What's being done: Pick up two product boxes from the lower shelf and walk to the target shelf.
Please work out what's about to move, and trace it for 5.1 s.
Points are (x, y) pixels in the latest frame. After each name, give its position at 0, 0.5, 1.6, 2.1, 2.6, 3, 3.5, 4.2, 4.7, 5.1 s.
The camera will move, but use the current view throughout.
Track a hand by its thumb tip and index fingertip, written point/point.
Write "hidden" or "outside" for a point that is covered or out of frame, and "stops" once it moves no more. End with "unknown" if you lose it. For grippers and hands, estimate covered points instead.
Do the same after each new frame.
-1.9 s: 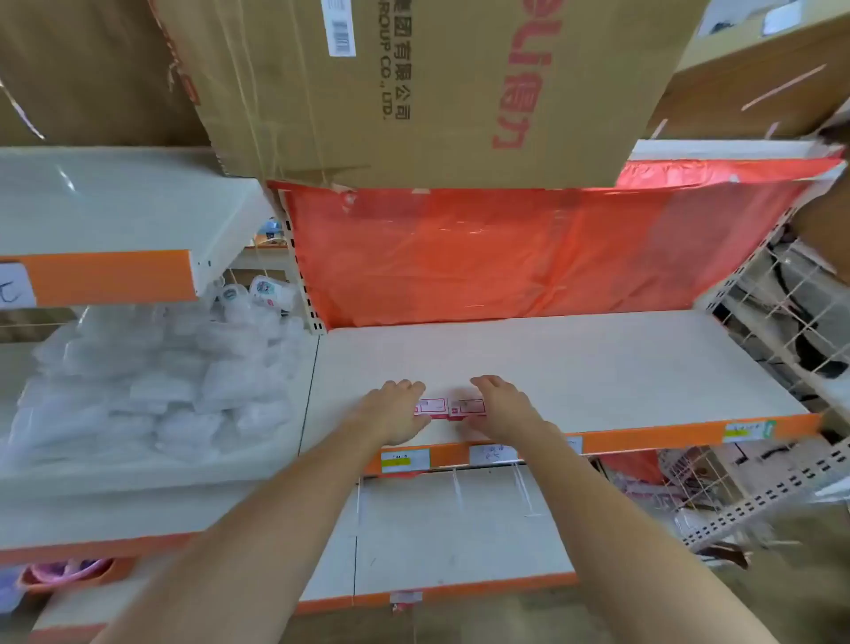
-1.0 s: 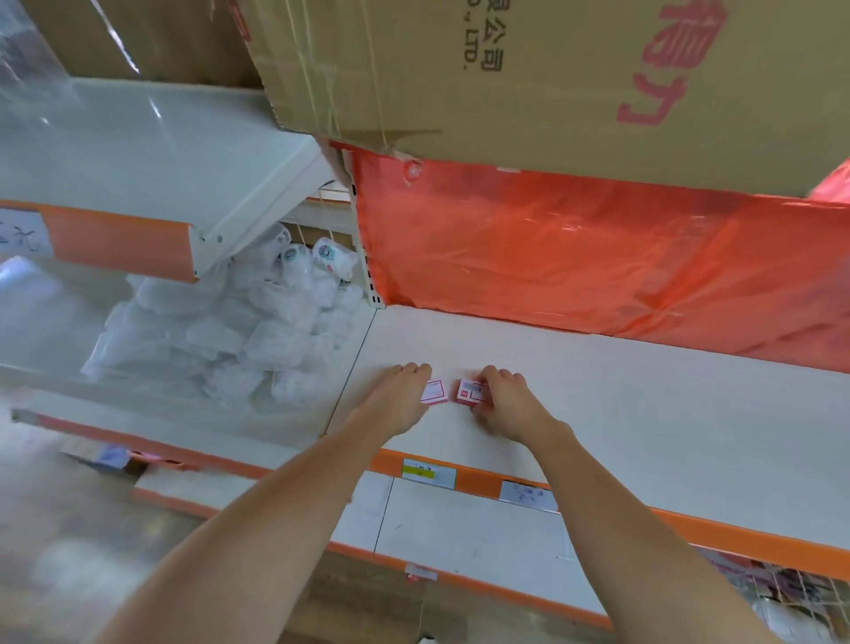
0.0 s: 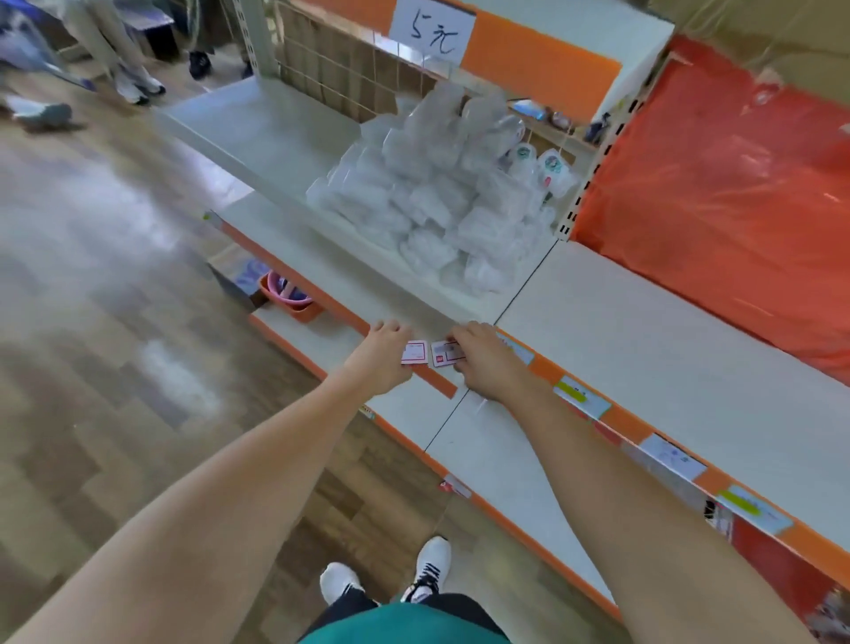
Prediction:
small red and white staple box: (413, 352) (329, 426) (234, 544) outside outside outside outside outside outside outside
small red and white staple box: (446, 352) (366, 412) (245, 507) outside outside outside outside outside outside outside
left hand: (405, 364)/(405, 348) (328, 440)/(323, 421) (242, 563)/(219, 560) outside outside outside outside outside outside outside
right hand: (460, 361)/(450, 340) (377, 416)/(366, 397) (263, 495)/(239, 497) (284, 618)/outside outside outside outside outside outside outside

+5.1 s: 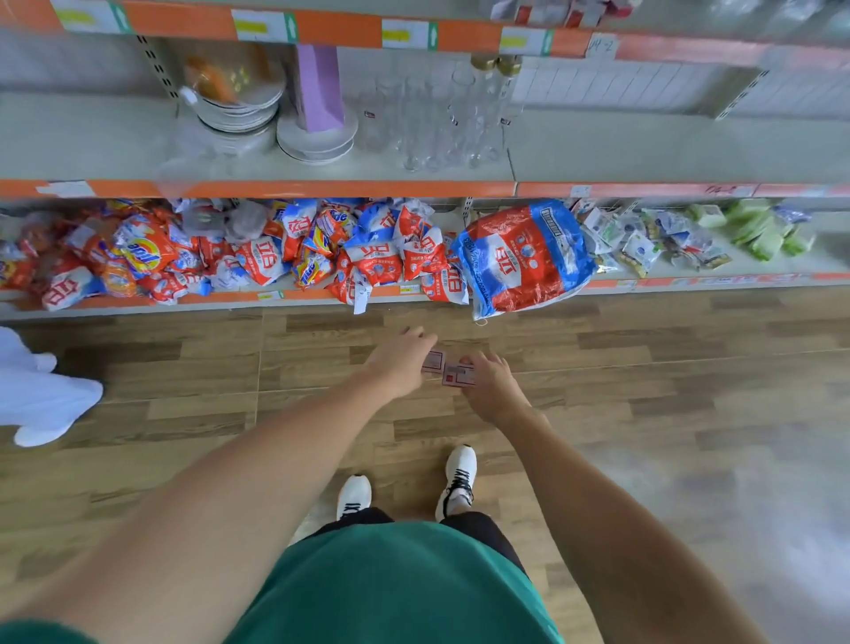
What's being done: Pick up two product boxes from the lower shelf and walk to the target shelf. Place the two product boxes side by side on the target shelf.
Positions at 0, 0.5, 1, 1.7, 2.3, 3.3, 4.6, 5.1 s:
small red and white staple box: (433, 361) (489, 304) (480, 254) (448, 152) (436, 18) outside outside outside
small red and white staple box: (460, 376) (510, 313) (501, 265) (469, 166) (447, 20) outside outside outside
left hand: (416, 369)/(430, 349) (470, 318)/(471, 300) (464, 270)/(463, 250) (439, 177)/(433, 153) (420, 61)/(411, 33) outside outside outside
right hand: (471, 387)/(465, 361) (523, 322)/(512, 305) (512, 275)/(503, 252) (482, 175)/(469, 151) (460, 39)/(448, 7) outside outside outside

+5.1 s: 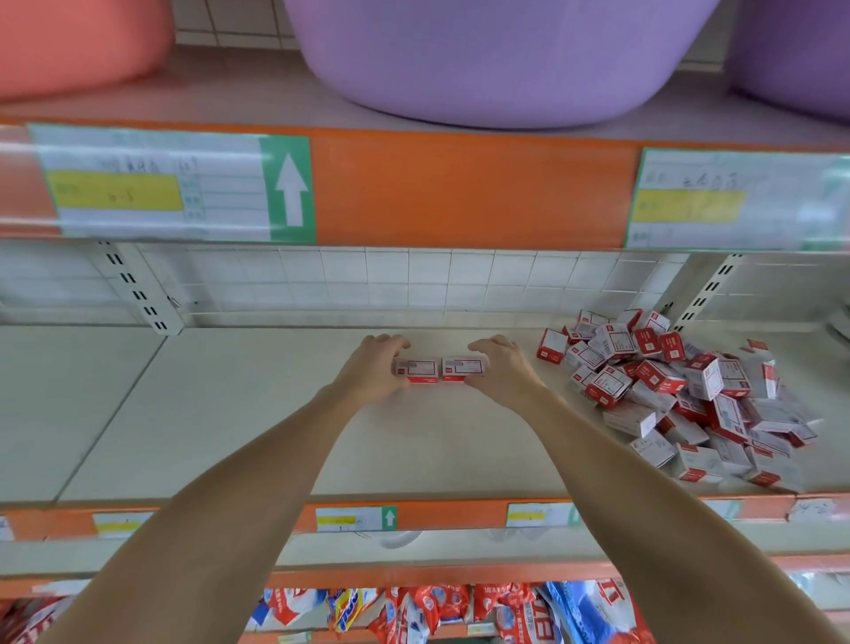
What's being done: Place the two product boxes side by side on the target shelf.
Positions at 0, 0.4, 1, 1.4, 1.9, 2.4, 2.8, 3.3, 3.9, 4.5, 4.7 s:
small red and white staple box: (417, 370) (418, 367) (406, 360) (416, 358) (411, 352) stops
small red and white staple box: (462, 369) (462, 367) (445, 359) (454, 359) (414, 380) (408, 373) stops
left hand: (408, 380)/(406, 343) (401, 372)/(405, 362) (386, 363)/(387, 356) (397, 359)/(396, 350) (368, 363)/(371, 345) (371, 367)/(372, 350) (374, 368)/(374, 351) (374, 370)/(375, 353) (380, 366)/(380, 352) (477, 357)/(473, 334) (520, 360)/(516, 334)
right hand: (468, 376)/(472, 343) (466, 374)/(467, 352) (456, 365)/(453, 348) (461, 368)/(458, 350) (419, 390)/(419, 369) (416, 379)/(418, 363) (429, 381)/(429, 373) (427, 392)/(428, 388) (419, 376)/(415, 366) (509, 372)/(509, 349) (566, 368)/(559, 349)

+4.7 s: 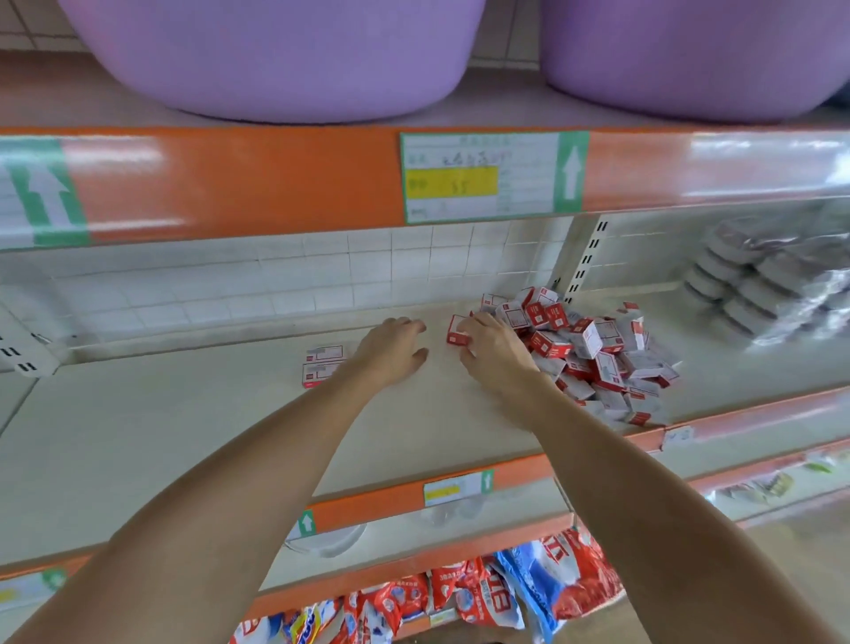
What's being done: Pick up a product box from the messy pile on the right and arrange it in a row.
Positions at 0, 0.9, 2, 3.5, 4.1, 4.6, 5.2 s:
small red and white staple box: hidden hidden hidden (540, 320) (403, 381) (357, 417) (337, 413)
chunkier red and white box: hidden hidden hidden (500, 326) (350, 391) (309, 421) (289, 412)
left hand: (425, 347)/(421, 323) (603, 327)/(588, 304) (597, 340)/(623, 339) (512, 351)/(495, 309) (368, 420)/(353, 378) (322, 444)/(314, 406) (300, 429)/(292, 404)
right hand: (469, 349)/(461, 332) (637, 313)/(627, 303) (659, 372)/(658, 345) (527, 341)/(531, 297) (422, 392)/(395, 364) (381, 421)/(356, 393) (356, 416)/(340, 400)

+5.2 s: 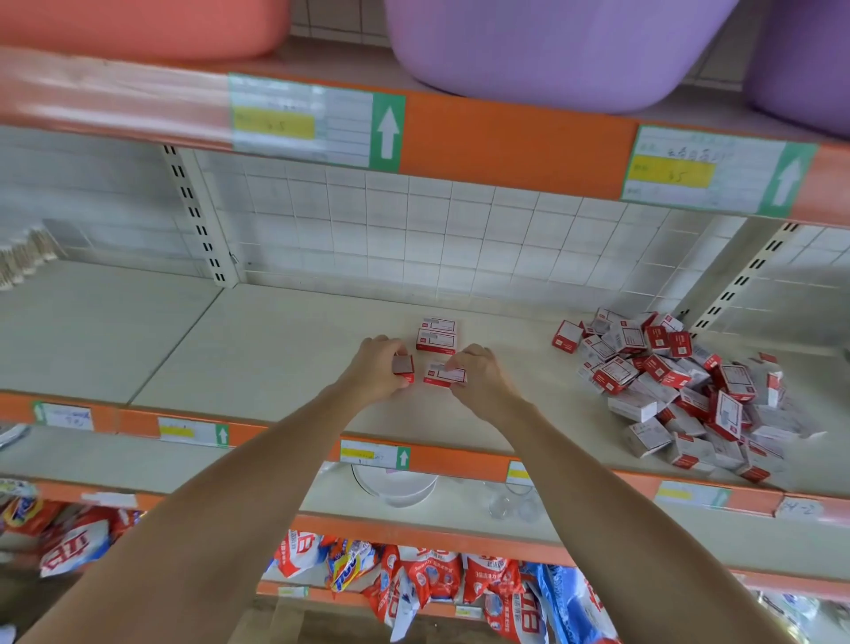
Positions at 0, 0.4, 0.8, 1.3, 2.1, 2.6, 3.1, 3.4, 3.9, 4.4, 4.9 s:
small red and white staple box: (445, 376) (433, 363) stops
chunkier red and white box: (402, 365) (394, 361) (392, 360) (389, 360) (359, 364) (353, 365) (343, 365) (347, 365) (340, 355) (297, 323) (290, 306)
left hand: (408, 381)/(405, 359) (401, 375)/(396, 354) (399, 375)/(395, 355) (394, 372)/(390, 355) (370, 374)/(356, 347) (319, 375)/(323, 349) (339, 358)/(333, 349) (342, 363)/(344, 359) (327, 352)/(336, 353) (275, 326)/(282, 329) (283, 311)/(289, 320)
right hand: (458, 385)/(447, 367) (447, 366)/(435, 359) (447, 363)/(434, 353) (445, 366)/(432, 354) (389, 369)/(385, 352) (374, 361)/(361, 347) (357, 375)/(354, 357) (376, 363)/(365, 356) (361, 353)/(353, 347) (330, 336)/(321, 321) (318, 323)/(316, 304)

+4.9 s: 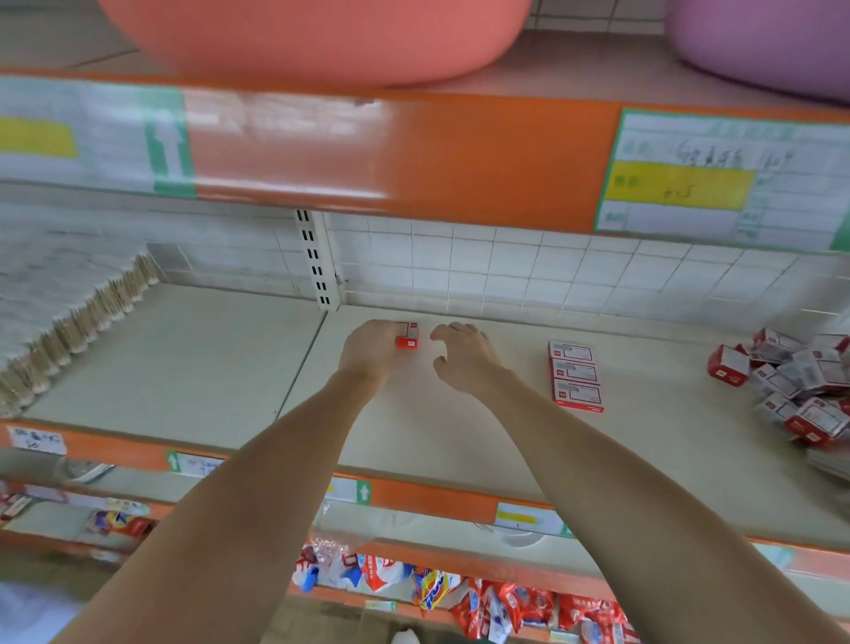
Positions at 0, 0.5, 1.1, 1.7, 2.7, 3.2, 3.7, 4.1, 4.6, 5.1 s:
left hand: (405, 343)/(408, 350) (386, 344)/(393, 351) (408, 337)/(411, 333) (544, 352)/(540, 326) outside outside outside outside outside outside
right hand: (441, 355)/(433, 331) (438, 355)/(430, 331) (447, 353)/(445, 330) (564, 365)/(571, 339) outside outside outside outside outside outside

